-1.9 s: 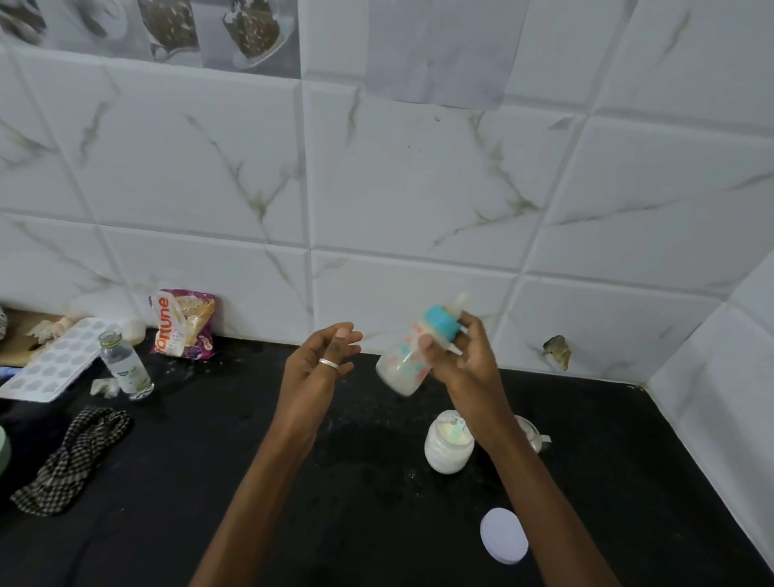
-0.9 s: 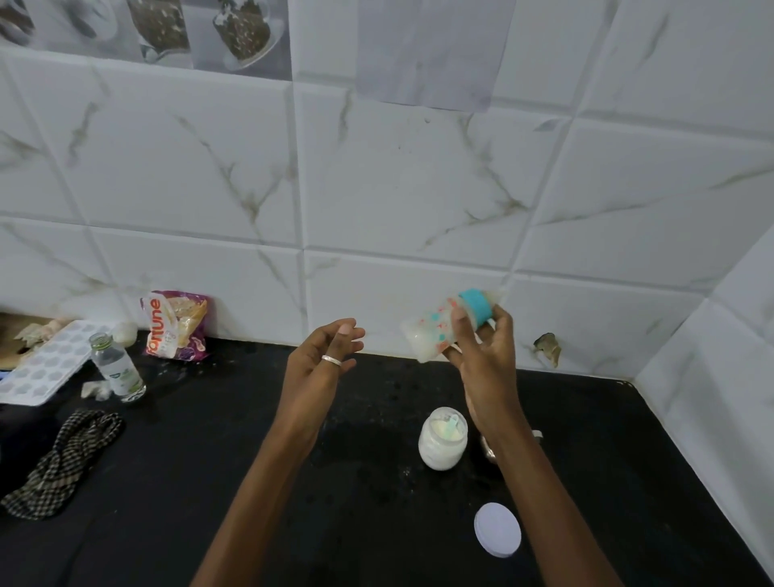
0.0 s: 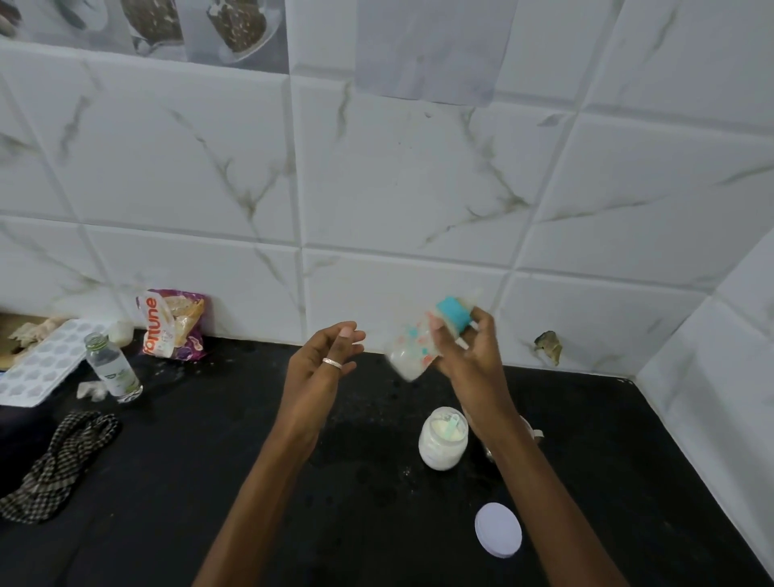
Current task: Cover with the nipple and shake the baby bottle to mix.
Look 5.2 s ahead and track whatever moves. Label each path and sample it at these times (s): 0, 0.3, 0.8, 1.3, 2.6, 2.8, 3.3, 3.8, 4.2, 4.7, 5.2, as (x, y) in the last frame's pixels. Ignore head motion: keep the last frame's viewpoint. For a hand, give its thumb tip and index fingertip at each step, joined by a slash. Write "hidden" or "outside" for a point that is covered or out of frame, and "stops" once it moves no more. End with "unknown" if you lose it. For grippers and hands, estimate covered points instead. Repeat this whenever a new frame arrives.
baby bottle with teal collar: (429, 339) (421, 342) (435, 332) (453, 321) (429, 338) (425, 343) (450, 321) (444, 324) (421, 343) (432, 335) (434, 342)
right hand: (434, 322)/(450, 304) (427, 327)/(444, 304) (438, 317)/(453, 302) (456, 308)/(471, 294) (438, 320)/(454, 301) (435, 324)/(450, 302) (455, 308)/(469, 295) (451, 312)/(464, 300) (431, 320)/(447, 301) (438, 318)/(452, 303) (441, 326)/(454, 311)

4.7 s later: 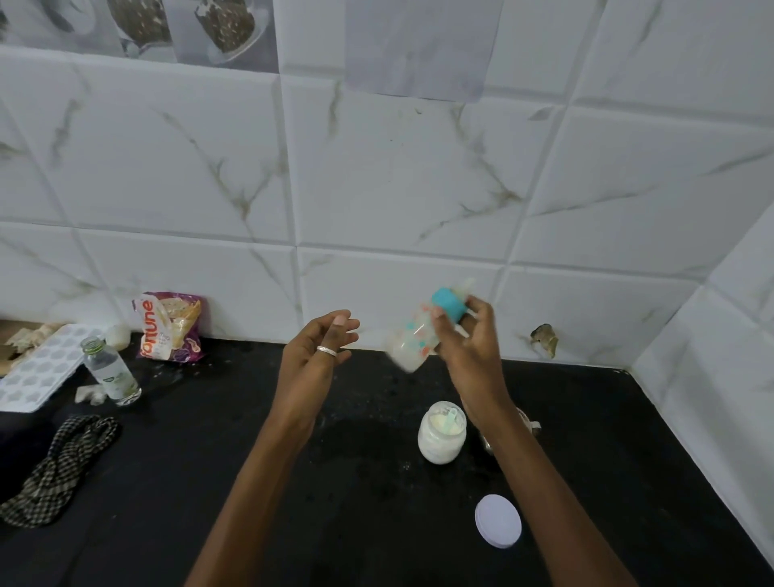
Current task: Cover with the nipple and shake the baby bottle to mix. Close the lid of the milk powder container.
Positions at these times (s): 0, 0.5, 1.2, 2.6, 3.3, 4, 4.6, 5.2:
baby bottle with teal collar: (427, 329) (429, 336) (396, 380) (397, 411) (423, 475) (379, 430) (370, 431) (367, 431)
left hand: (339, 318)/(350, 314) (342, 322)/(354, 319) (337, 325)/(348, 321) (374, 399)/(379, 379) (422, 502)/(415, 450) (377, 448)/(372, 412) (361, 450)/(363, 413) (360, 461)/(337, 431)
right hand: (432, 312)/(446, 297) (436, 320)/(448, 305) (400, 363)/(410, 338) (394, 407)/(411, 374) (418, 483)/(425, 437) (376, 439)/(384, 413) (366, 439)/(375, 416) (377, 459)/(399, 425)

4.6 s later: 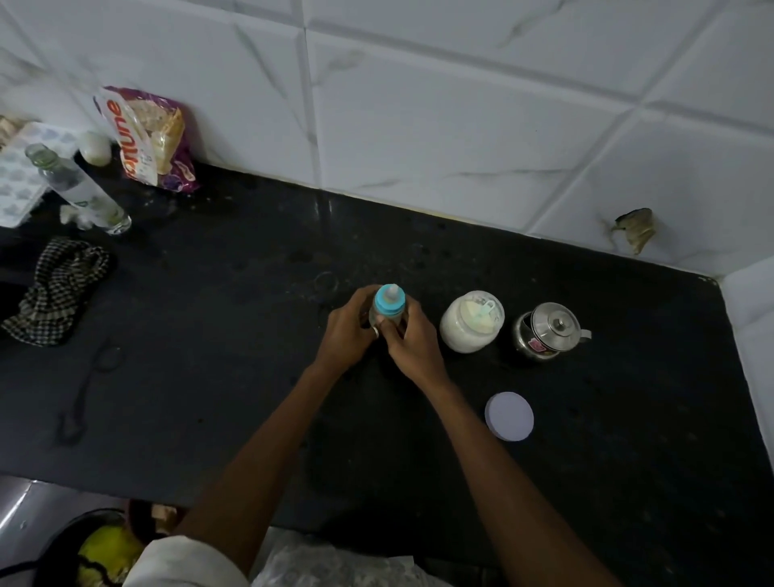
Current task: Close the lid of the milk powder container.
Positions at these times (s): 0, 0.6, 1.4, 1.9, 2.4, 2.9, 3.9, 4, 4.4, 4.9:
glass jar of milk powder: (472, 322) (472, 322) (472, 322) (472, 322) (472, 322) (470, 321) (488, 306) (478, 303) (493, 299) (482, 287)
round lavender jar lid: (509, 416) (509, 416) (509, 416) (503, 412) (569, 385) (561, 387) (597, 317) (595, 310) (587, 229) (550, 233)
left hand: (374, 328)/(381, 289) (372, 340)/(350, 303) (458, 418)/(440, 377) (452, 414)/(432, 374) (484, 374)/(435, 316) (490, 358)/(447, 308) (525, 352)/(440, 268) (519, 347)/(430, 275) (535, 347)/(450, 271) (526, 330)/(435, 256)
right hand: (381, 320)/(395, 294) (390, 342)/(421, 309) (498, 433)/(517, 380) (497, 434)/(498, 381) (545, 403)/(585, 353) (536, 405)/(580, 356) (586, 340)/(615, 264) (585, 335)/(615, 249) (583, 290)/(548, 172) (577, 289)/(499, 208)

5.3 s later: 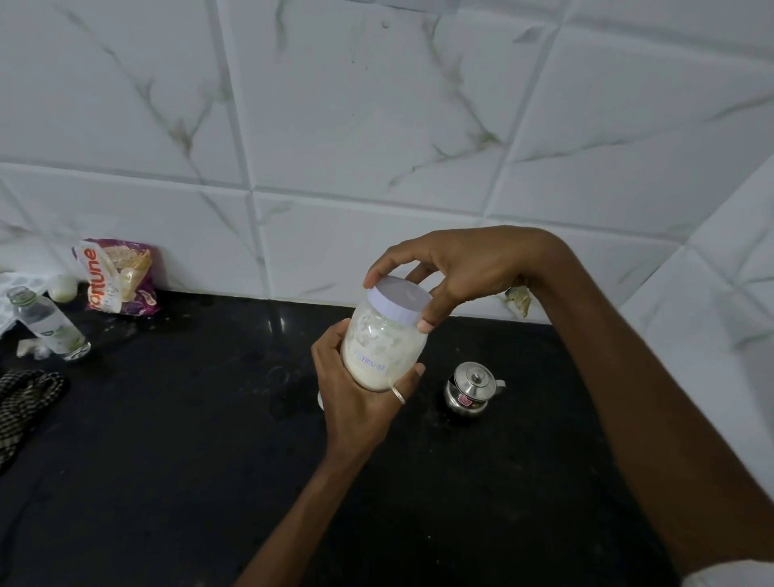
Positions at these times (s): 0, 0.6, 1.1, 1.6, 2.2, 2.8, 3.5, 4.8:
glass jar of milk powder: (385, 341) (384, 344) (384, 349) (385, 350) (384, 353) (383, 361) (384, 360) (384, 354)
round lavender jar lid: (400, 299) (400, 304) (400, 310) (402, 310) (401, 312) (401, 322) (403, 321) (394, 302)
left hand: (419, 367)/(352, 322) (419, 372)/(351, 326) (415, 378)/(348, 330) (419, 377)/(351, 329) (417, 380)/(349, 331) (413, 388)/(345, 339) (420, 387)/(350, 336) (426, 380)/(354, 325)
right hand: (421, 331)/(368, 287) (388, 306)/(368, 252) (382, 318)/(369, 287) (423, 342)/(353, 295) (374, 321)/(357, 261) (383, 333)/(366, 301) (425, 347)/(357, 291) (365, 299)/(378, 284)

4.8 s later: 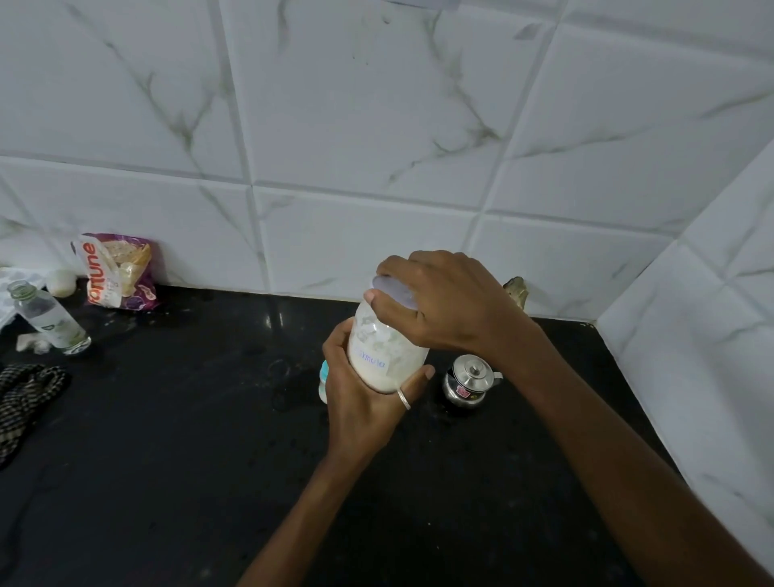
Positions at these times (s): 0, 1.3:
glass jar of milk powder: (387, 345) (406, 388)
round lavender jar lid: (398, 294) (407, 369)
left hand: (429, 369)/(358, 317) (416, 412)/(387, 368)
right hand: (370, 291)/(381, 277) (399, 406)/(417, 361)

